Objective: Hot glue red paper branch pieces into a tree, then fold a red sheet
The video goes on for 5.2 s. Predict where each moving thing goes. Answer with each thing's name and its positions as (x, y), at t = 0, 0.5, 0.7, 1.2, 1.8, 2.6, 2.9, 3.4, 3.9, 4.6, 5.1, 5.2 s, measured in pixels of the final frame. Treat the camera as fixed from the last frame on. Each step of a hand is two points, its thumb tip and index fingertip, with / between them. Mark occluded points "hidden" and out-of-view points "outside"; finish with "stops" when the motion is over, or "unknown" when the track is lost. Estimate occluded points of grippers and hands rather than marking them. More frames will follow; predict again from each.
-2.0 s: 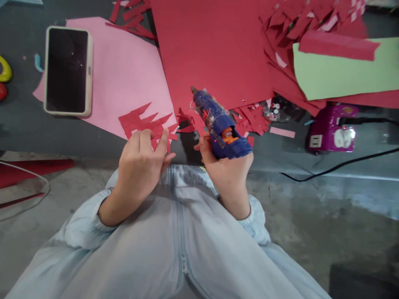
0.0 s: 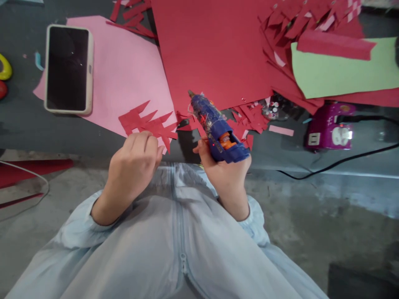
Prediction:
blue hot glue gun: (216, 130) (214, 131) (213, 131) (212, 131) (210, 133) (211, 133) (210, 135) (212, 135) (228, 133) (235, 132) (227, 133) (228, 133)
red paper tree: (147, 125) (147, 125) (147, 125) (147, 125) (147, 125) (147, 125) (147, 125) (144, 127) (147, 132) (140, 135) (134, 135) (130, 130)
left hand: (160, 149)/(155, 142) (161, 153)/(156, 142) (161, 153)/(158, 134) (160, 154)/(158, 136) (163, 157)/(160, 134) (154, 166)/(158, 159) (154, 166)/(159, 155) (138, 134)/(136, 118) (140, 126)/(134, 128) (126, 147)/(131, 149) (134, 166)/(131, 151) (137, 163)/(135, 151)
right hand: (196, 145)/(201, 140) (195, 147)/(201, 139) (194, 147)/(200, 139) (194, 148)/(199, 139) (193, 148)/(199, 139) (193, 150)/(199, 141) (194, 151)/(200, 141) (195, 150)/(201, 142) (206, 146)/(210, 143) (211, 145)/(216, 142) (205, 146)/(209, 142) (206, 145)/(211, 142)

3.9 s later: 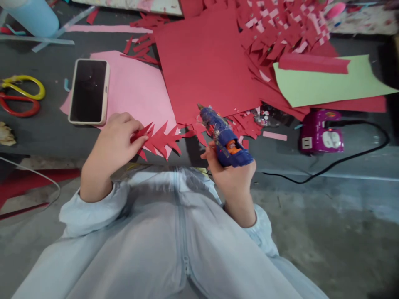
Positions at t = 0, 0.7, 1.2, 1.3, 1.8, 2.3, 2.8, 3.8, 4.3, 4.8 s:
blue hot glue gun: (224, 138) (230, 137) (223, 138) (224, 138) (258, 132) (255, 137) (266, 136) (234, 133) (222, 137) (193, 143)
red paper tree: (153, 139) (147, 141) (142, 141) (138, 138) stops
red paper branch piece: (196, 130) (196, 130) (196, 130) (196, 130) (196, 130) (204, 127) (205, 126) (193, 158) (179, 178) (173, 171)
left hand: (146, 134)/(141, 136) (134, 151)/(138, 154) (140, 169)/(138, 155) (143, 166)/(142, 155) (164, 148)/(165, 141) (197, 125)/(201, 105) (201, 121)/(198, 119) (178, 163)/(176, 178) (161, 180)/(161, 184) (158, 170)/(158, 173)
right hand: (205, 150)/(209, 148) (210, 149)/(214, 147) (204, 150)/(208, 147) (205, 149)/(210, 147) (231, 143)/(233, 146) (233, 147)/(236, 146) (235, 145)/(240, 145) (199, 154)/(210, 149) (202, 149)/(208, 159) (179, 156)/(201, 174)

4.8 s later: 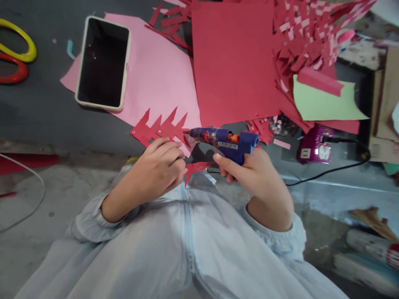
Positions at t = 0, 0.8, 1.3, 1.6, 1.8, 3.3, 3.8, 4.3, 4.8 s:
blue hot glue gun: (226, 142) (224, 137) (230, 139) (246, 140) (232, 136) (222, 169) (231, 182) (230, 183) (255, 151)
red paper branch piece: (195, 169) (191, 163) (195, 163) (202, 177) (209, 185) (219, 185) (222, 192) (221, 193) (197, 186)
left hand: (184, 168)/(180, 170) (181, 163)/(179, 168) (185, 164)/(182, 169) (189, 175)/(187, 182) (197, 184)/(194, 187) (208, 185)/(237, 189) (211, 193)/(247, 202) (212, 194)/(246, 201) (196, 191)/(210, 185)
right hand: (211, 155)/(227, 174) (212, 152)/(232, 168) (215, 152)/(234, 169) (225, 151)/(227, 151) (224, 149)/(224, 139) (230, 174)/(216, 159) (241, 184)/(230, 169) (238, 184)/(227, 170) (234, 165)/(234, 162)

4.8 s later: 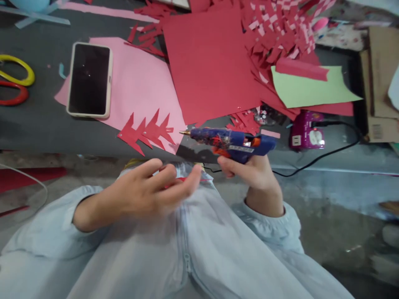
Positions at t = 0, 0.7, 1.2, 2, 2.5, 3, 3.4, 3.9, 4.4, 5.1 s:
blue hot glue gun: (232, 143) (214, 133) (212, 133) (213, 134) (217, 135) (264, 129) (261, 131) (217, 143) (214, 152) (222, 156)
red paper branch piece: (179, 180) (173, 159) (173, 160) (175, 161) (182, 165) (208, 143) (207, 134) (198, 146) stops
left hand: (178, 185)/(190, 178) (159, 159)/(159, 161) (158, 159)/(159, 162) (159, 161)/(160, 162) (167, 166)/(165, 169) (200, 143)/(190, 154) (203, 130)/(189, 128) (236, 157)/(203, 171) (227, 167)/(201, 183) (233, 174)/(205, 187)
right hand: (213, 158)/(216, 156) (202, 148)/(217, 161) (199, 148)/(218, 165) (198, 148)/(213, 158) (202, 150)/(209, 150) (231, 142)/(238, 140) (233, 142)/(235, 143) (219, 155)/(219, 141) (221, 161)/(218, 138) (222, 166)/(217, 147)

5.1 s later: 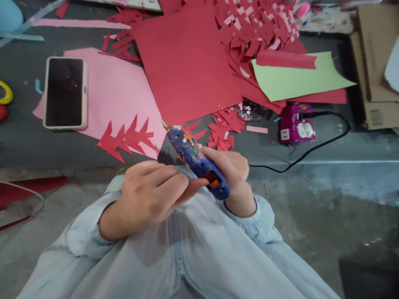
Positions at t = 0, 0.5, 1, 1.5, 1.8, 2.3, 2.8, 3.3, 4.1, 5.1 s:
blue hot glue gun: (196, 161) (208, 136) (187, 139) (181, 139) (187, 139) (190, 144) (176, 154) (172, 157) (172, 160) (185, 148)
left hand: (200, 182)/(175, 196) (160, 167)/(145, 186) (137, 158)/(142, 156) (135, 158)/(140, 155) (136, 157)/(139, 155) (148, 162)/(141, 169) (165, 168)/(136, 189) (162, 171)/(137, 195) (164, 176)/(137, 201) (141, 159)/(139, 162)
right hand: (197, 172)/(191, 152) (194, 154)/(202, 162) (176, 156)/(195, 172) (170, 157)/(193, 174) (175, 157)/(197, 175) (178, 160)/(184, 158) (175, 163)/(176, 151) (181, 165)/(173, 146) (180, 170)/(169, 149) (177, 160)/(182, 152)

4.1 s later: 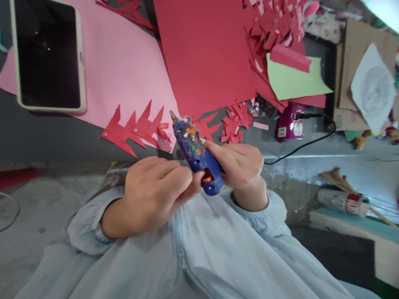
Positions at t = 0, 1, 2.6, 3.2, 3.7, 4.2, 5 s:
blue hot glue gun: (196, 154) (206, 141) (204, 138) (230, 131) (255, 124) (234, 104) (238, 95)
left hand: (201, 173)/(171, 203) (158, 153)/(155, 155) (155, 154)/(154, 152) (155, 153)/(155, 151) (189, 164)/(188, 163) (203, 162)/(204, 156) (201, 163)/(205, 157)
right hand: (206, 166)/(194, 142) (196, 154)/(199, 145) (197, 152)/(201, 152) unknown

